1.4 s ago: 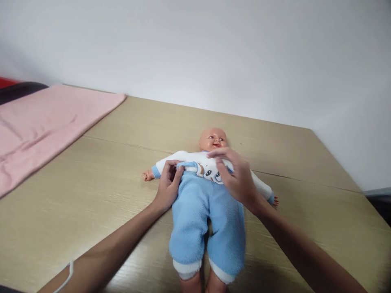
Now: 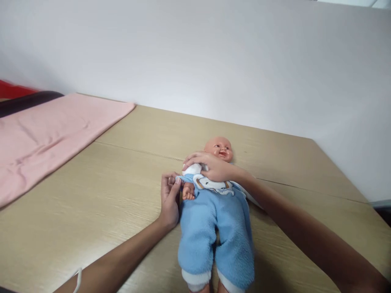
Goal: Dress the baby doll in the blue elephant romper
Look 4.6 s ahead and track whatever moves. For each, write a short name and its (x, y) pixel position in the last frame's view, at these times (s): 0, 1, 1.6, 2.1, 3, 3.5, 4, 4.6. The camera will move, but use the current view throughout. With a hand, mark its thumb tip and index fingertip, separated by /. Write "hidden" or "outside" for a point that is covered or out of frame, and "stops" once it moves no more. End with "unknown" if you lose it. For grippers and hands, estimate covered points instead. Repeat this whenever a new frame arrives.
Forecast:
left hand: (179, 178)/(178, 181) (192, 160)/(187, 162) unknown
right hand: (198, 171)/(185, 172) (207, 170)/(209, 168) (212, 167)/(216, 168) (212, 168)/(218, 170) (216, 168)/(219, 173) (226, 174)/(231, 179) (259, 200)/(260, 188) (274, 207)/(282, 195)

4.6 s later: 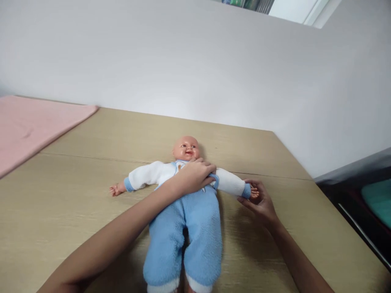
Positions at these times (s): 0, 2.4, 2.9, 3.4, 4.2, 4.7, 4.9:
left hand: (214, 178)/(212, 175) (210, 164)/(210, 164) (209, 163)/(210, 164) (205, 162)/(208, 163) (202, 172)/(201, 168) (160, 182)/(158, 187) (160, 181)/(157, 188)

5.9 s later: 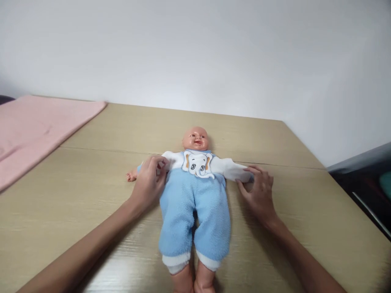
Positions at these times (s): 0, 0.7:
left hand: (166, 166)/(168, 164) (224, 164)/(220, 158)
right hand: (239, 179)/(242, 169) (235, 174)/(240, 161)

